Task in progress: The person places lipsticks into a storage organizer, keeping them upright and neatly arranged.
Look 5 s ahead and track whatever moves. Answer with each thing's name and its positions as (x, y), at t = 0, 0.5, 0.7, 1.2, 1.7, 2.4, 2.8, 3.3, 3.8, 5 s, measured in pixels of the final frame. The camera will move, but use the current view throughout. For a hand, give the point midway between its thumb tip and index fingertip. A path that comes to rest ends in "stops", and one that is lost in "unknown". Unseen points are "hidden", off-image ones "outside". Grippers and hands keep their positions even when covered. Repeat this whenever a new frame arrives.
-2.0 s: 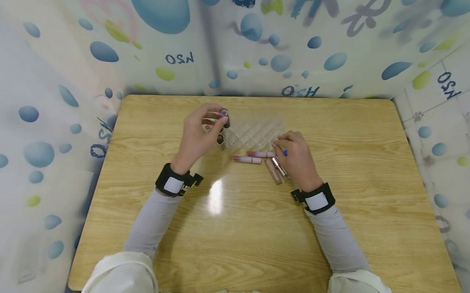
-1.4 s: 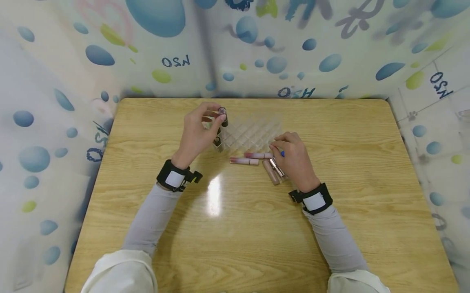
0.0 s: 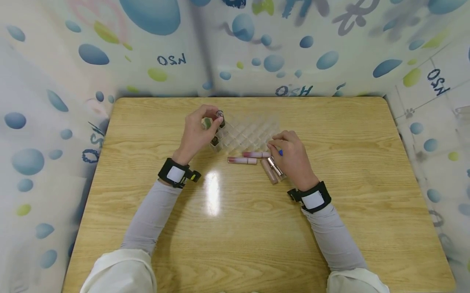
left hand: (217, 115) (217, 120) (217, 120) (217, 120) (225, 132) (233, 153) (234, 159) (235, 161) (236, 164) (240, 168)
right hand: (265, 145) (265, 145) (265, 144) (265, 144) (265, 145) (258, 150) (252, 162) (252, 165) (250, 163) (248, 165)

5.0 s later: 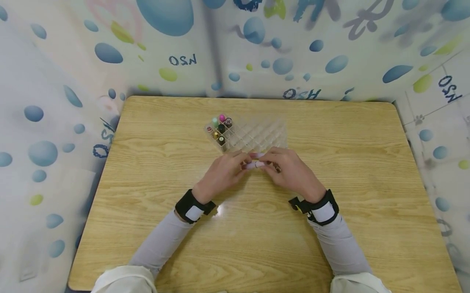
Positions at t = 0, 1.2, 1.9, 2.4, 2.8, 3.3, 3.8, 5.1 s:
white and pink gradient lip gloss: (253, 164) (258, 166) (251, 162) (245, 158) (237, 146) (230, 131) stops
left hand: (246, 168) (256, 168) (249, 161) (243, 157) (233, 144) (226, 128) (223, 123) (224, 128)
right hand: (255, 165) (252, 166) (272, 145) stops

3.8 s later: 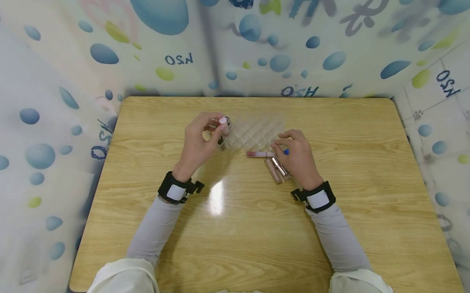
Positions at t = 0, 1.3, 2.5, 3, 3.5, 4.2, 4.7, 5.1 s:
matte rose-beige lipstick: (273, 171) (273, 171) (273, 171) (273, 171) (273, 171) (266, 173) (261, 174) (256, 174)
left hand: (220, 122) (221, 127) (221, 128) (224, 134) (239, 149) (247, 163) (248, 167) (249, 172)
right hand: (269, 144) (269, 144) (270, 144) (270, 144) (266, 152) (263, 169) (256, 175) (251, 176)

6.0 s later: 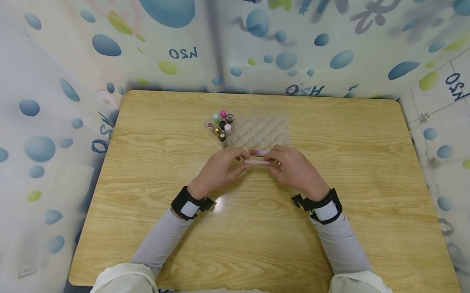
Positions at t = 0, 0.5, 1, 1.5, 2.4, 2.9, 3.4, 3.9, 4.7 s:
matte rose-beige lipstick: (257, 163) (258, 164) (259, 164) (260, 163) (252, 160) (244, 150) (237, 132) (236, 117) (236, 110)
left hand: (245, 164) (246, 167) (255, 165) (258, 164) (252, 161) (243, 147) (235, 126) (233, 112) (232, 104)
right hand: (262, 165) (259, 166) (255, 165) (253, 164) (272, 143) stops

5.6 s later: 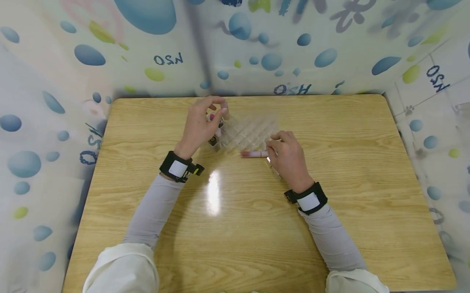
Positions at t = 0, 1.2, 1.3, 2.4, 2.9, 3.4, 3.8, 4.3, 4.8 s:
shiny rose-gold metallic lipstick: (271, 165) (271, 165) (271, 165) (271, 165) (272, 162) (268, 164) (262, 169) (258, 171) (250, 162)
left hand: (221, 105) (224, 113) (223, 113) (233, 135) (242, 156) (242, 162) (242, 164) (244, 169) (243, 165)
right hand: (263, 145) (264, 144) (264, 145) (265, 147) (265, 162) (264, 166) (259, 170) (259, 173) (252, 165)

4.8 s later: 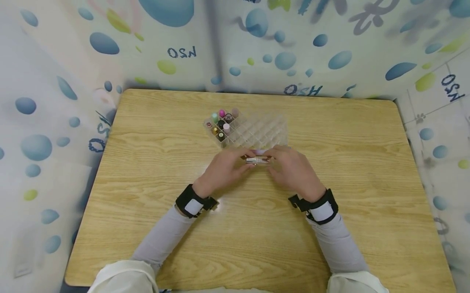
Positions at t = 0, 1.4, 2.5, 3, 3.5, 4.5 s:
shiny rose-gold metallic lipstick: (258, 160) (255, 161) (255, 159) (249, 155) (243, 136) (236, 120)
left hand: (251, 163) (255, 163) (255, 160) (249, 150) (240, 130) (233, 113)
right hand: (261, 163) (257, 163) (273, 141) stops

